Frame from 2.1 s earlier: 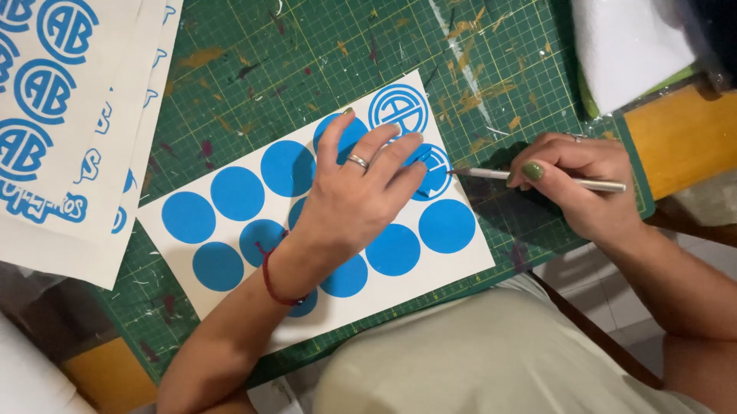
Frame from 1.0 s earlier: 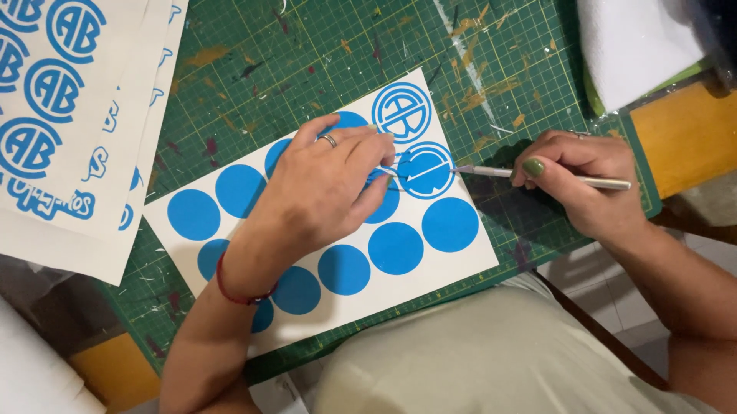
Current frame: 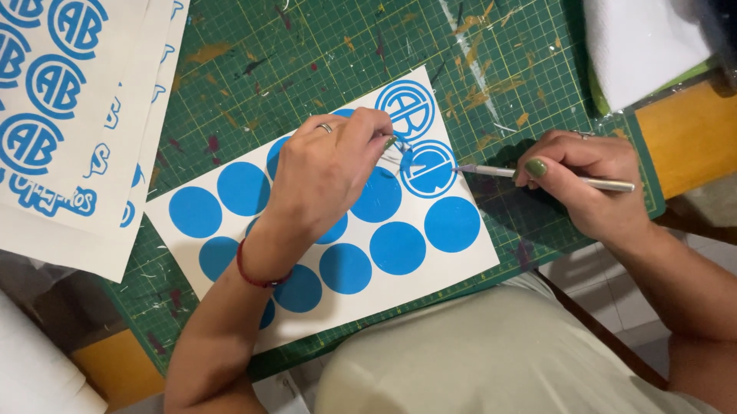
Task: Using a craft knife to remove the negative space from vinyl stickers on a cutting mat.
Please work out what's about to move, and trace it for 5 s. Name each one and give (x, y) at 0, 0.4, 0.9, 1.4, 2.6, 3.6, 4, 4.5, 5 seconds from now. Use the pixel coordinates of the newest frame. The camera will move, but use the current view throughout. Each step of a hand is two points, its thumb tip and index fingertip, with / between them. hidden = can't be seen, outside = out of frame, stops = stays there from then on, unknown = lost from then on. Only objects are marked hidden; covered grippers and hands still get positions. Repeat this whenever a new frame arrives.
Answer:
silver craft knife: (546, 177) (545, 178) (545, 178) (547, 178) (526, 176) (553, 178) (547, 176) (546, 178) (537, 180)
blue vinyl scraps: (398, 145) (390, 137) (376, 122) (330, 150) hidden (414, 181) hidden hidden hidden
left hand: (388, 136)/(386, 131) (381, 132)/(376, 121) (356, 130)/(367, 113) (327, 160)/(335, 172) (387, 191)/(422, 160) (424, 179)/(416, 180) (417, 176)/(428, 177) (409, 188)/(436, 171) (416, 190)/(434, 171)
right hand: (532, 159)/(518, 178) (531, 160)/(517, 179) (531, 161)/(517, 178) (535, 161)/(519, 179) (518, 173)/(504, 173) (552, 159)/(531, 181) (542, 152)/(522, 175) (538, 153)/(518, 175) (531, 168)/(514, 178)

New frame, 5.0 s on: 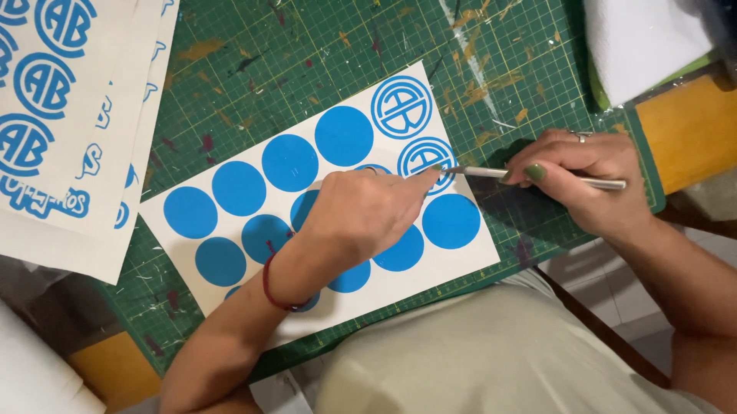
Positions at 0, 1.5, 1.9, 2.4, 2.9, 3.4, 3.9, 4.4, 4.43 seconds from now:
silver craft knife: (536, 177) (518, 192) (520, 191) (514, 211) (509, 207) (510, 205) (578, 218) (579, 198) (577, 198)
blue vinyl scraps: hidden hidden hidden hidden hidden (405, 182) (428, 205) (441, 218) (439, 218)
left hand: (413, 188)/(432, 169) (374, 208)/(416, 174) (368, 201)/(415, 175) (370, 207)/(417, 175) (386, 206)/(416, 175) (412, 185)/(416, 173) (428, 204)/(418, 205) (435, 217)/(416, 228) (435, 221)/(416, 227)
right hand: (530, 165)/(512, 175) (506, 191)/(492, 191) (511, 185)/(495, 190) (504, 204)/(488, 208) (501, 203)/(483, 208) (508, 205)/(487, 206) (576, 201)/(547, 219) (571, 169)/(558, 198) (570, 169)/(557, 198)

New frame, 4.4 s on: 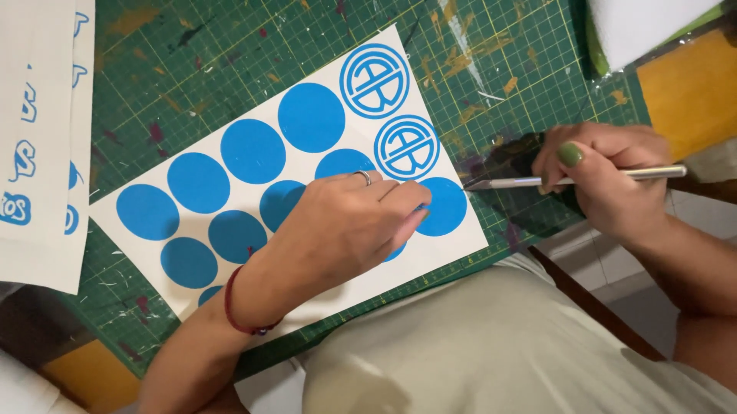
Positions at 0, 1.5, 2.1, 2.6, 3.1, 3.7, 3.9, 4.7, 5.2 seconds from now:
left hand: (418, 210)/(397, 219) (429, 191)/(438, 208) (427, 193)/(437, 206) (429, 193)/(441, 202) (427, 192)/(443, 200) (427, 197)/(445, 204) (427, 195)/(441, 207) (427, 197)/(447, 202) (434, 205)/(460, 200)
right hand: (565, 148)/(550, 179) (553, 152)/(537, 182) (553, 154)/(535, 183) (549, 157)/(536, 184) (545, 163)/(537, 189) (544, 167)/(536, 191) (545, 165)/(536, 190) (551, 162)/(537, 188) (545, 169)/(534, 192)

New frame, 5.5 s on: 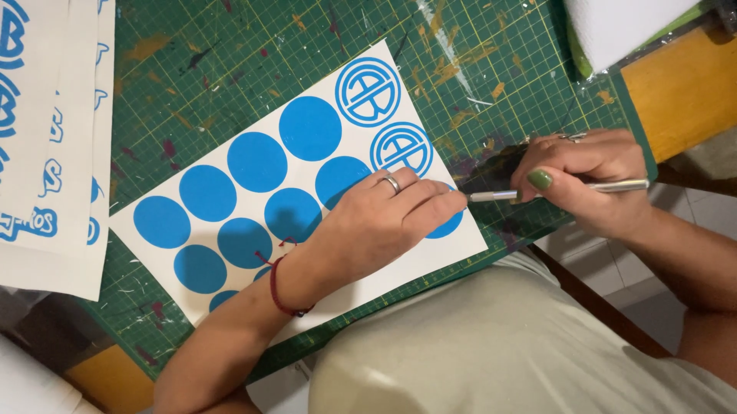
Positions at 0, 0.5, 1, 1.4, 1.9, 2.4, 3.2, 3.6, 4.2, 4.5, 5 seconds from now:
blue vinyl scraps: hidden hidden (445, 215) (426, 216) (388, 233) (405, 220) (393, 191) (390, 186) (393, 191) (384, 195) (383, 196)
left hand: (435, 203)/(460, 196) (431, 204)/(457, 196) (425, 200)/(452, 195) (419, 207)/(442, 196) (402, 216)/(415, 220) (390, 200)/(397, 208) (390, 184)/(401, 181) (380, 181)/(397, 177) (383, 186)/(398, 183) (384, 188)/(398, 189) (383, 192)/(396, 191)

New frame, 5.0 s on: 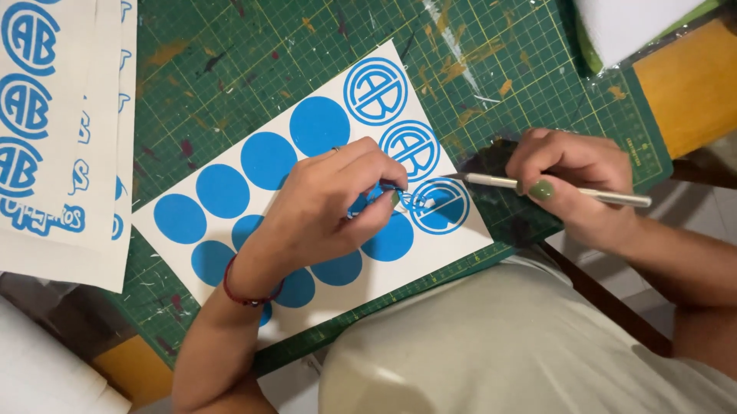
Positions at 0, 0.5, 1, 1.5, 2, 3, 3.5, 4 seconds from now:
silver craft knife: (548, 189) (543, 189) (527, 193) (523, 193) (527, 191) (545, 184) stops
blue vinyl scraps: (390, 193) (383, 217) (391, 242) (398, 256) (395, 248) (408, 229) hidden hidden
left hand: (391, 189)/(403, 188) (402, 216)/(406, 214) (415, 243)/(407, 242) (418, 261)/(414, 253) (425, 270)/(406, 254) (413, 221)/(422, 211) (437, 192)/(409, 213) (445, 187)/(423, 190)
right hand: (531, 180)/(520, 188) (523, 164)/(520, 193) (500, 179)/(498, 195) (493, 182)/(492, 194) (499, 181)/(492, 192) (521, 159)/(521, 190) (517, 161)/(514, 191) (523, 161)/(518, 188)

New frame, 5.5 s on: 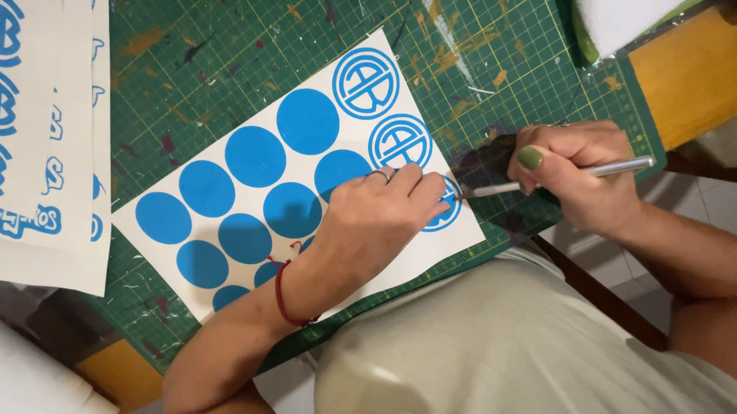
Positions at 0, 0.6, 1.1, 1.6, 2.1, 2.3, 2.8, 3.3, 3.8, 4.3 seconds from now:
silver craft knife: (554, 179) (546, 183) (562, 177) (553, 179) (532, 193) (537, 191) (529, 191) stops
left hand: (451, 199)/(419, 197) (453, 195)/(425, 193) (450, 200)/(435, 205) (417, 195)/(396, 231) (428, 224)/(395, 221) (403, 208)/(382, 242) (405, 214)/(391, 237) (401, 187)/(401, 211) (423, 189)/(408, 213) (403, 197)/(393, 231)
right hand: (525, 148)/(526, 189) (520, 157)/(516, 191) (541, 146)/(534, 185) (525, 149)/(524, 188) (512, 177)/(509, 200) (513, 164)/(515, 195) (503, 162)/(503, 194) (498, 170)/(496, 195) (494, 177)/(488, 199) (501, 169)/(499, 200)

